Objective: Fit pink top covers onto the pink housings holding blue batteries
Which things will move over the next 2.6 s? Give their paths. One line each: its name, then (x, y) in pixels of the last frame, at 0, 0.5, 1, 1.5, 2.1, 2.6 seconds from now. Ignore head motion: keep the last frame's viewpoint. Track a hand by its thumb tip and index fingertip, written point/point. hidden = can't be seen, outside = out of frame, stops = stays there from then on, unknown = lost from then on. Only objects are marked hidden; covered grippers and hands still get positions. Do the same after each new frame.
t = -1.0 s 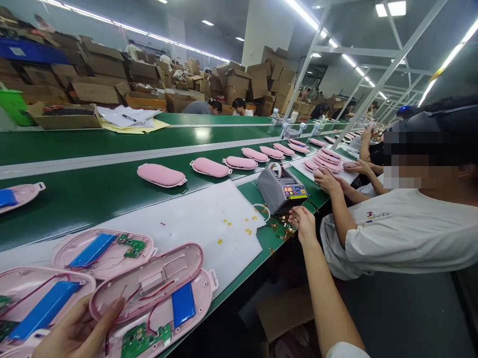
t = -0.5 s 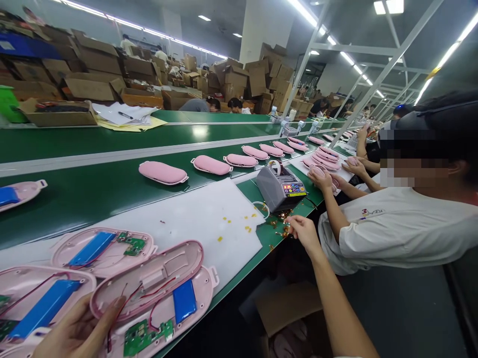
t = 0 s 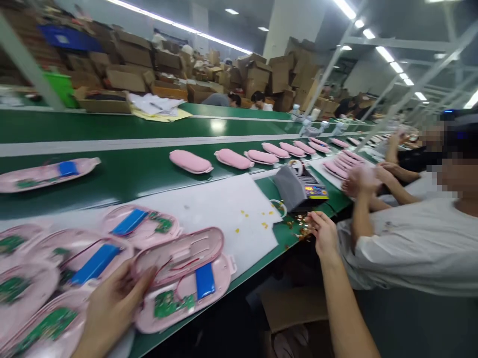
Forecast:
pink top cover: (179, 257) (152, 283) (154, 285) (158, 283) (162, 283) (170, 317)
pink housing with blue battery: (187, 294) (187, 294) (187, 294) (187, 294) (187, 294) (173, 329)
left hand: (165, 265)/(147, 279) (160, 278)/(168, 261) (161, 281)/(170, 264) (158, 282)/(168, 265) (156, 280)/(163, 263) outside/(143, 303)
right hand: (313, 212)/(312, 216) (170, 261)/(173, 265) (166, 262)/(177, 262) (166, 265)/(177, 258) (164, 265)/(158, 264) (210, 333)/(186, 277)

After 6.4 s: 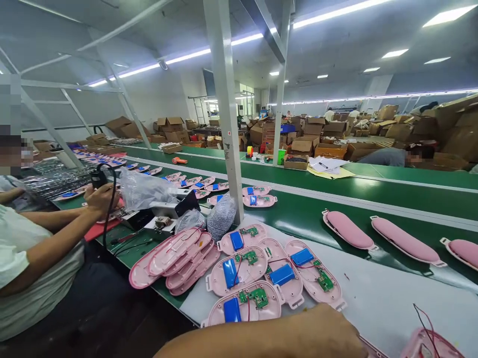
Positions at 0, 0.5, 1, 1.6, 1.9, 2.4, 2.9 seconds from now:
pink top cover: hidden outside (394, 334) (378, 330) (384, 331) (372, 317) (375, 301)
pink housing with blue battery: (366, 347) (369, 357) outside stops
left hand: outside (339, 301)/(347, 304) (353, 314)/(356, 305) (351, 309)/(357, 309) (361, 319)/(352, 294) (366, 308)/(352, 289) (363, 300)/(338, 294)

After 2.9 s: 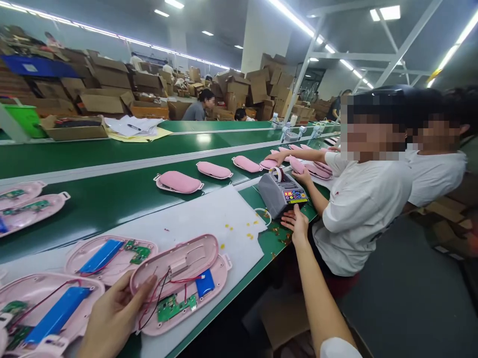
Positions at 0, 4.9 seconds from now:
pink top cover: (176, 265) (172, 183)
pink housing with blue battery: (28, 213) (196, 290)
left hand: (158, 280)/(145, 292) (178, 277)/(168, 274)
right hand: (295, 206)/(289, 214) (338, 314)/(333, 313)

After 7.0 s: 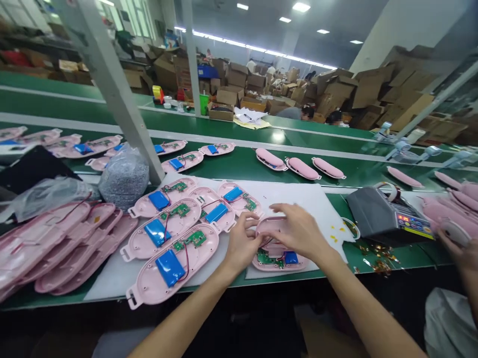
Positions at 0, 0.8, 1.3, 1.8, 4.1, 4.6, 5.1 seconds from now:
pink top cover: (278, 231) (274, 230) (272, 230) (275, 230) (274, 162) stops
pink top cover: hidden hidden hidden hidden hidden (346, 283) (289, 230)
pink housing with blue battery: (217, 149) (217, 149) (217, 149) (217, 149) (264, 245) (282, 247) (278, 253)
right hand: (274, 227)/(278, 212) (417, 226)/(397, 231) (293, 228)/(292, 234) (274, 218)/(278, 212) unknown

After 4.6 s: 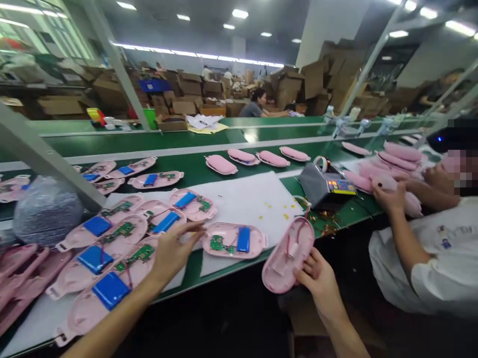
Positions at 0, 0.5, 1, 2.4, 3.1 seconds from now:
pink top cover: (288, 255) (244, 224) (241, 230) (219, 226) (229, 230)
pink housing with blue battery: (233, 241) (225, 248) stops
left hand: (206, 229)/(203, 221) (188, 234)/(192, 225) (207, 229)/(215, 225) (210, 217)/(203, 214) (207, 226)/(213, 217)
right hand: (293, 268)/(300, 247) (239, 214)/(235, 213) (234, 216)/(224, 219) (336, 188)/(332, 195) (210, 223)/(213, 226)

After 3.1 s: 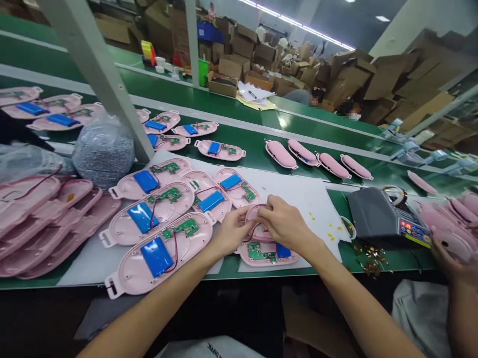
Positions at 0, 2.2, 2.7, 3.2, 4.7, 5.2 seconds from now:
pink top cover: (263, 223) hidden (272, 147) stops
pink top cover: hidden hidden hidden outside (270, 218) (266, 213)
pink housing with blue battery: (220, 150) hidden (270, 242) (280, 238) (273, 243) (273, 243)

